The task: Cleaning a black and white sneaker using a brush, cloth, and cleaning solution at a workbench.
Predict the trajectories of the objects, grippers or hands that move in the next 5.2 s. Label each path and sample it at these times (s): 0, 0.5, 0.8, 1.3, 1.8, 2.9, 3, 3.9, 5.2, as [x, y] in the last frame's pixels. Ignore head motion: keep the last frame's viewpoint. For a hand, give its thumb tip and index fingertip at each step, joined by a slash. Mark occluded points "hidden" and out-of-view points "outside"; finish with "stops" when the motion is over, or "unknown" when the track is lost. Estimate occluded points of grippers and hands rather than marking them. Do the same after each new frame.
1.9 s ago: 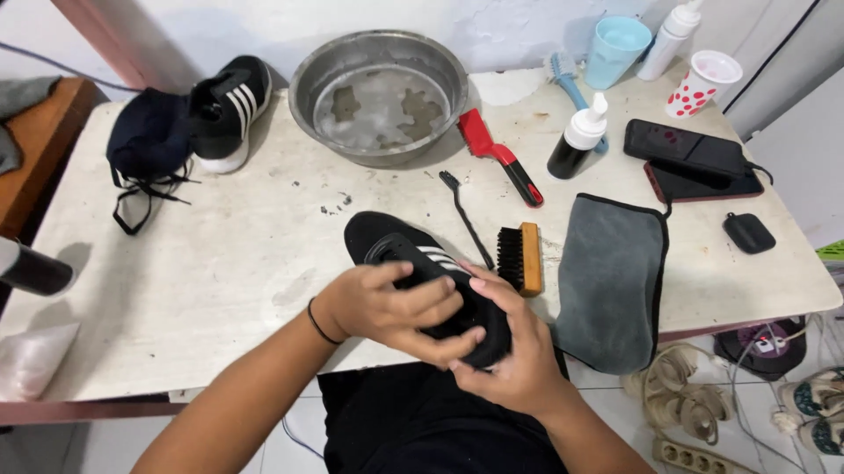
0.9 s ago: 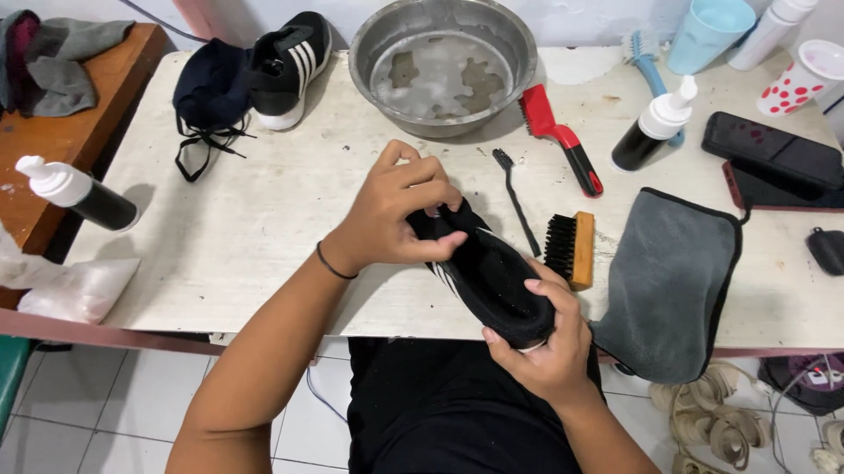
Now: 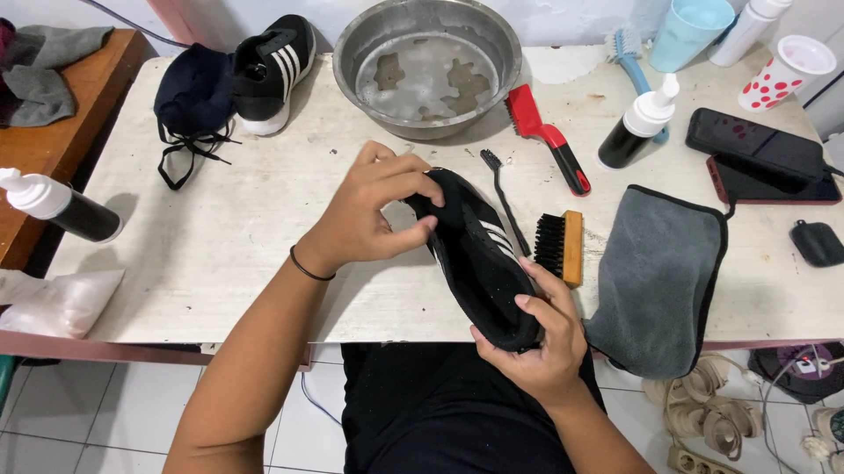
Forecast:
black sneaker with white stripes: [475, 257] [493, 233] [506, 263] [739, 94] [491, 206] [455, 223] [475, 150] [612, 178] [607, 262]
left hand: [433, 214]/[435, 207] [467, 224]/[478, 228] [481, 251]/[482, 261] [330, 94]/[385, 70] [281, 44]/outside [249, 49]/outside [216, 71]/outside [530, 233]/[550, 112] [540, 289]/[554, 174]
right hand: [474, 322]/[522, 300] [476, 333]/[564, 246] [622, 326]/[509, 262] [591, 222]/[699, 182] [529, 269]/[541, 187] [510, 275]/[488, 198] [532, 213]/[548, 134] [598, 196]/[676, 44] outside/[633, 50]

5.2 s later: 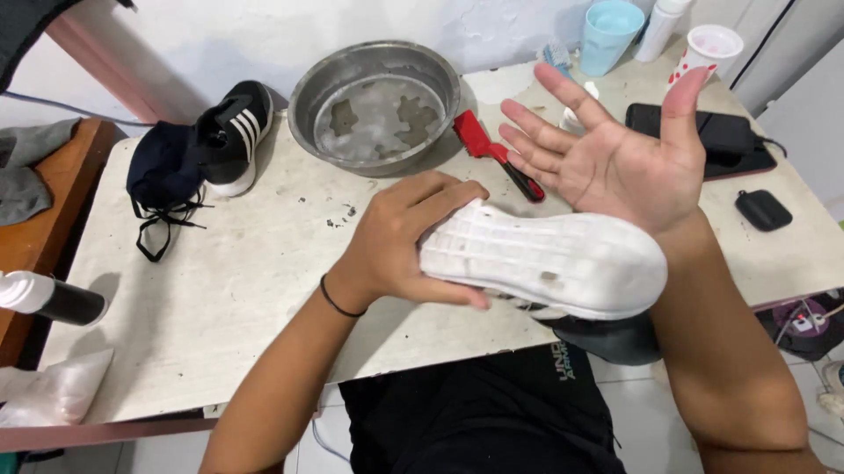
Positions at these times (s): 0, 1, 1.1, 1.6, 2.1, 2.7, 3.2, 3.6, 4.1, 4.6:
black sneaker with white stripes: [541, 263] [529, 212] [531, 212] [424, 174] [382, 205] [419, 232] [439, 260] [455, 311] [455, 283] [468, 281]
left hand: [487, 298]/[482, 193] [455, 237]/[479, 165] [456, 240]/[478, 166] [329, 192]/[388, 116] [289, 168]/[405, 138] [368, 149]/[432, 149] [442, 171]/[477, 197] [451, 202]/[465, 189] [445, 252]/[473, 196] [436, 262]/[467, 219]
right hand: [697, 80]/[529, 77] [571, 193]/[577, 138] [573, 197]/[577, 142] [569, 196]/[495, 196] [483, 274]/[495, 232] [452, 297]/[427, 208] [505, 214]/[493, 197] [495, 257]/[455, 225] [474, 240]/[468, 211] [506, 266]/[482, 243]

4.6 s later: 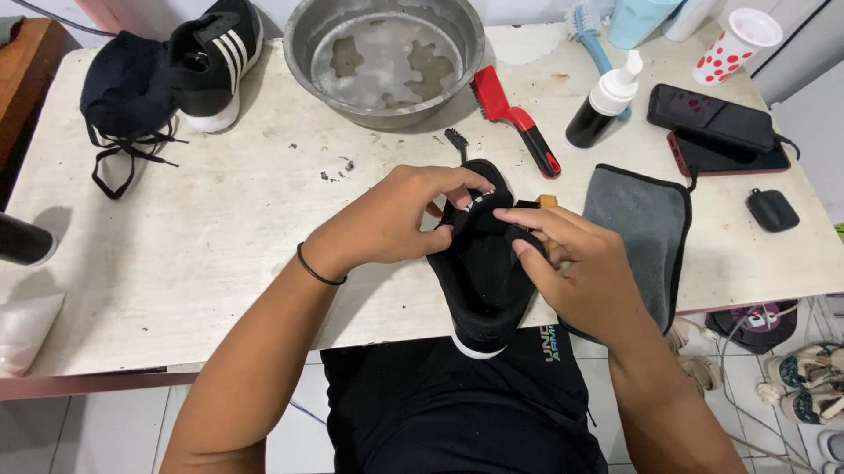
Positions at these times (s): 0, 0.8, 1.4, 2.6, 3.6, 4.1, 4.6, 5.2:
black sneaker with white stripes: [481, 257] [492, 263] [478, 186] [453, 163] [448, 163] [470, 168] [457, 180] [464, 246]
left hand: [449, 232]/[488, 189] [476, 196]/[479, 133] [437, 126]/[497, 151] [390, 127]/[450, 130] [384, 136]/[450, 131] [428, 138]/[453, 126] [425, 125]/[452, 154] [476, 188]/[415, 219]
right hand: [524, 244]/[502, 216] [531, 228]/[512, 187] [523, 199]/[530, 160] [472, 234]/[501, 223] [475, 225]/[502, 194] [478, 207]/[488, 223] [460, 233]/[478, 234] [466, 324]/[440, 300]

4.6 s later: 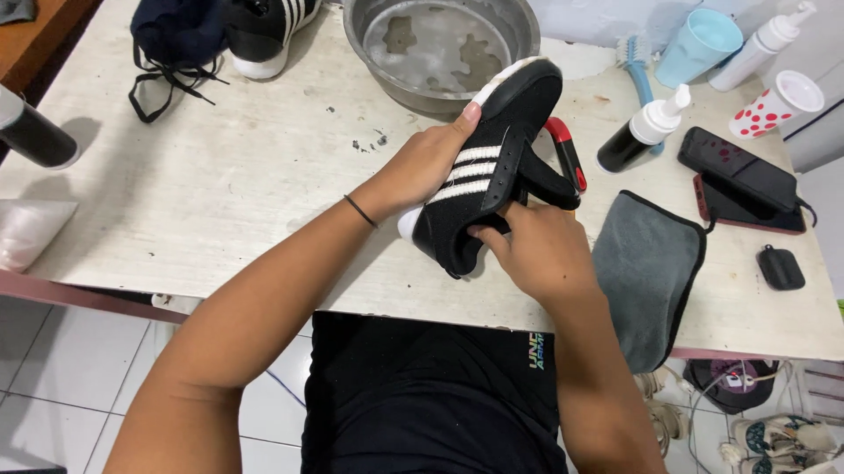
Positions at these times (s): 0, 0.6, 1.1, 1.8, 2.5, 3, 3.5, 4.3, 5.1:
black sneaker with white stripes: [491, 169] [485, 234] [460, 270] [457, 278] [452, 281] [451, 277] [454, 280] [449, 250] [457, 264]
left hand: [479, 102]/[491, 143] [510, 178]/[443, 197] [508, 222]/[473, 209] [411, 288]/[401, 305] [390, 317]/[394, 317] [394, 318]/[409, 308] [401, 317]/[403, 315] [405, 261]/[413, 265] [384, 318]/[396, 316]
right hand: [480, 223]/[496, 229] [469, 312]/[447, 284] [479, 331]/[455, 324] [459, 312]/[448, 287] [419, 346]/[463, 335] [453, 317]/[436, 315] [454, 334]/[465, 345] [463, 212]/[449, 213] [414, 287]/[424, 297]

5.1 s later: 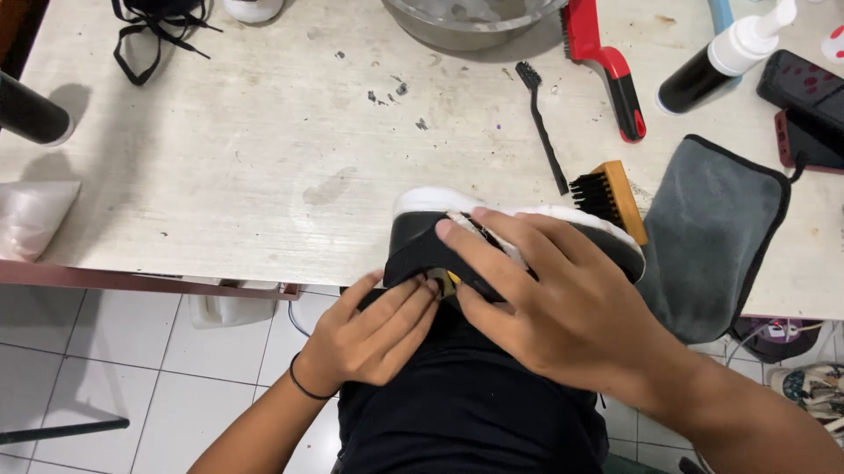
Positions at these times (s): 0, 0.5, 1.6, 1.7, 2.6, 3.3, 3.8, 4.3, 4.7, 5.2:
black sneaker with white stripes: [508, 244] [522, 258] [542, 235] [541, 236] [545, 236] [533, 248] [537, 252] [552, 239] stops
left hand: [424, 306]/[436, 301] [456, 273]/[444, 302] [475, 266]/[457, 294] [482, 276]/[462, 290] [468, 263]/[468, 271] [470, 301]/[476, 300] [474, 278]/[479, 290] [483, 269]/[491, 269] [484, 277]/[479, 291] [483, 277]/[475, 303]
right hand: [460, 275]/[472, 285] [485, 328]/[506, 327] [486, 302]/[514, 262] [496, 299]/[522, 270] [554, 233]/[544, 253] [506, 315]/[527, 339] [481, 303]/[491, 335] [488, 284]/[484, 296] [505, 271]/[500, 311] [513, 274]/[526, 320]

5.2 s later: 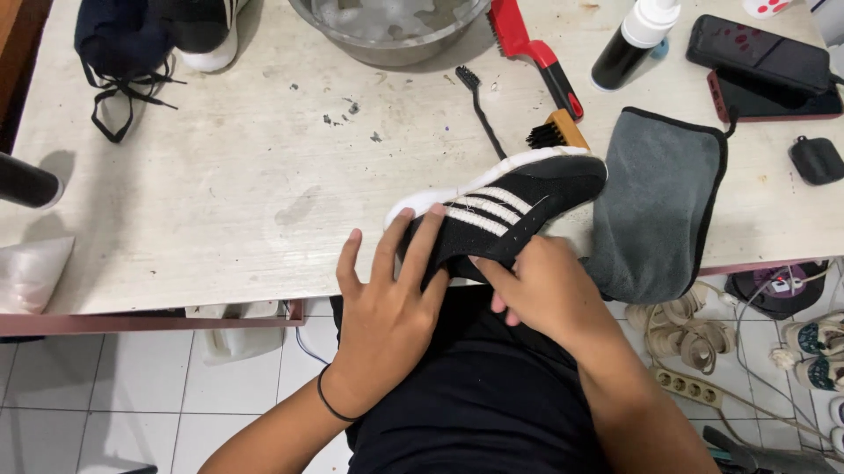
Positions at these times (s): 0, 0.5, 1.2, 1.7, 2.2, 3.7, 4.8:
black sneaker with white stripes: [498, 213] [501, 204] [500, 195] [501, 195] [494, 190] [499, 226] [500, 213]
left hand: [433, 263]/[432, 289] [417, 253]/[427, 273] [423, 239]/[418, 256] [413, 231]/[411, 250] [415, 225]/[411, 249] [454, 286]/[463, 276] [431, 265]/[446, 259]
right hand: [470, 258]/[490, 299] [483, 268]/[490, 253] [466, 246]/[452, 243] [470, 247]/[459, 257] [463, 248]/[463, 251] [493, 273]/[504, 282] [469, 266]/[467, 265]

